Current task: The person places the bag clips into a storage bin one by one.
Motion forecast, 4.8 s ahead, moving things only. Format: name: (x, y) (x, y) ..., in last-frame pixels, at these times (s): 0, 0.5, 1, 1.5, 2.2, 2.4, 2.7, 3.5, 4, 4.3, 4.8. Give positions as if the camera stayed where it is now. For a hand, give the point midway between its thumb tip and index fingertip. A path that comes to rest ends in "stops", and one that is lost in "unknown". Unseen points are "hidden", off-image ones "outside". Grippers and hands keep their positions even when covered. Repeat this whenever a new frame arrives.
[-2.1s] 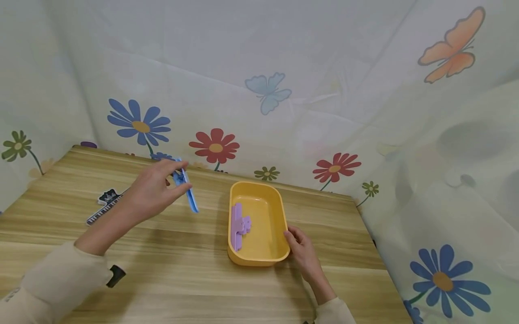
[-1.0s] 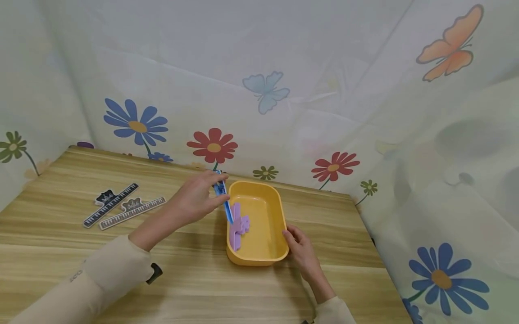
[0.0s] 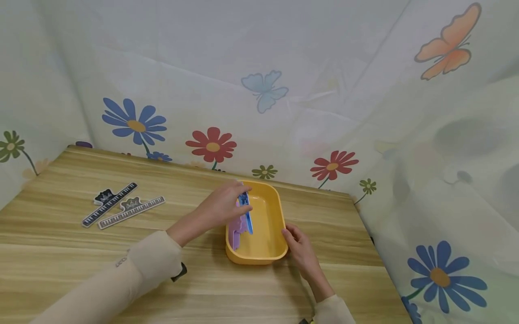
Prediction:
light blue bag clip: (247, 212) (255, 218) (258, 222) (259, 231) stops
left hand: (247, 198) (255, 203) (259, 208) (261, 210) (260, 205) (255, 202) (244, 196) (205, 183) (176, 178) (158, 176) (142, 181)

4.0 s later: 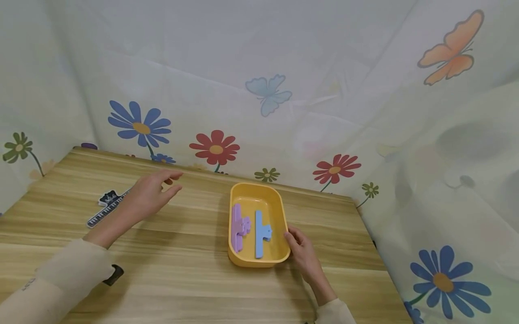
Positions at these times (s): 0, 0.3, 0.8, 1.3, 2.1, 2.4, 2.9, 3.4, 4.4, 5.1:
black and white piano-key clip: (137, 212) (137, 212) (137, 212) (137, 212) (143, 208) (145, 208) (149, 213) (149, 219) (144, 225) (141, 213)
left hand: (180, 180) (163, 178) (146, 183) (139, 194) (136, 204) (141, 207) (147, 211) (150, 213) (149, 212) (146, 201)

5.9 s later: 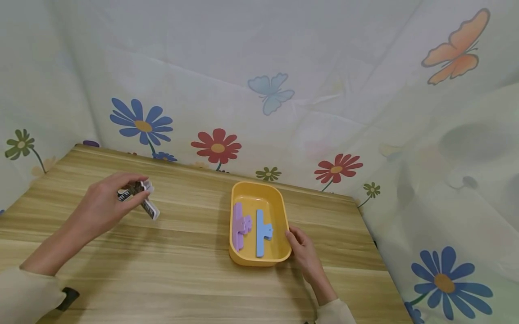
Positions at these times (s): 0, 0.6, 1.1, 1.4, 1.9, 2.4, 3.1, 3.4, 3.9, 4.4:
black and white piano-key clip: (144, 199) (146, 189) (147, 181) (144, 176) (141, 176) (152, 179) (181, 185) (196, 189) (218, 196) (235, 203)
left hand: (147, 186) (147, 178) (146, 168) (144, 163) (141, 162) (153, 167) (181, 174) (196, 178) (219, 184) (236, 191)

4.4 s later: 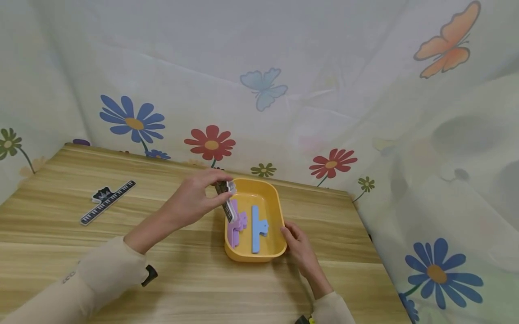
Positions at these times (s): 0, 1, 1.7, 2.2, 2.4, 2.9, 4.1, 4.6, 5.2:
black and white piano-key clip: (229, 200) (254, 220) (259, 231) (253, 233) stops
left hand: (230, 188) (257, 209) (264, 219) (262, 216) (261, 214) (251, 207) (185, 185) (146, 173) (107, 171)

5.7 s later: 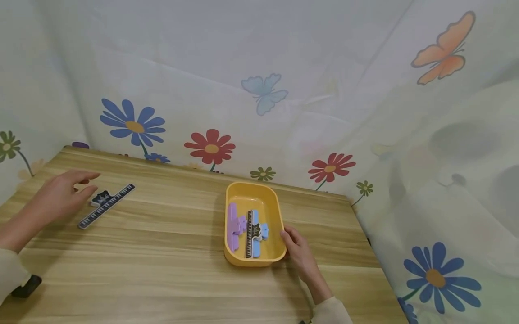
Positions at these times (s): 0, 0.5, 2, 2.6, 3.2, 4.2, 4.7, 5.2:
black and white piano-key clip: (105, 204) (105, 204) (114, 201) (117, 202) (132, 202) (141, 185) (128, 182) hidden
left hand: (100, 179) (97, 189) (109, 197) (117, 198) (128, 197) (140, 184) (137, 179) (134, 174)

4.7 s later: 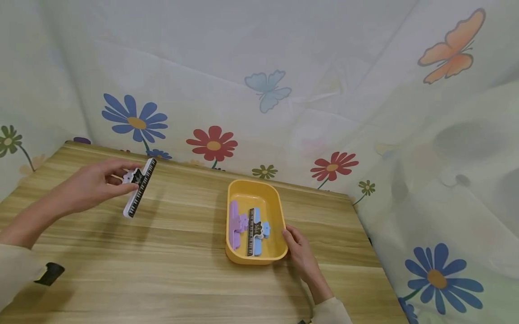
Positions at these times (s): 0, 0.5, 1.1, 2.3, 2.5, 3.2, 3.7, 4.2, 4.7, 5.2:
black and white piano-key clip: (139, 185) (136, 181) (143, 180) (168, 182) (174, 183) (200, 192) (219, 199) (238, 205) (249, 207) (255, 209)
left hand: (139, 176) (136, 171) (143, 171) (168, 174) (174, 175) (199, 184) (220, 191) (237, 198) (249, 201) (255, 201)

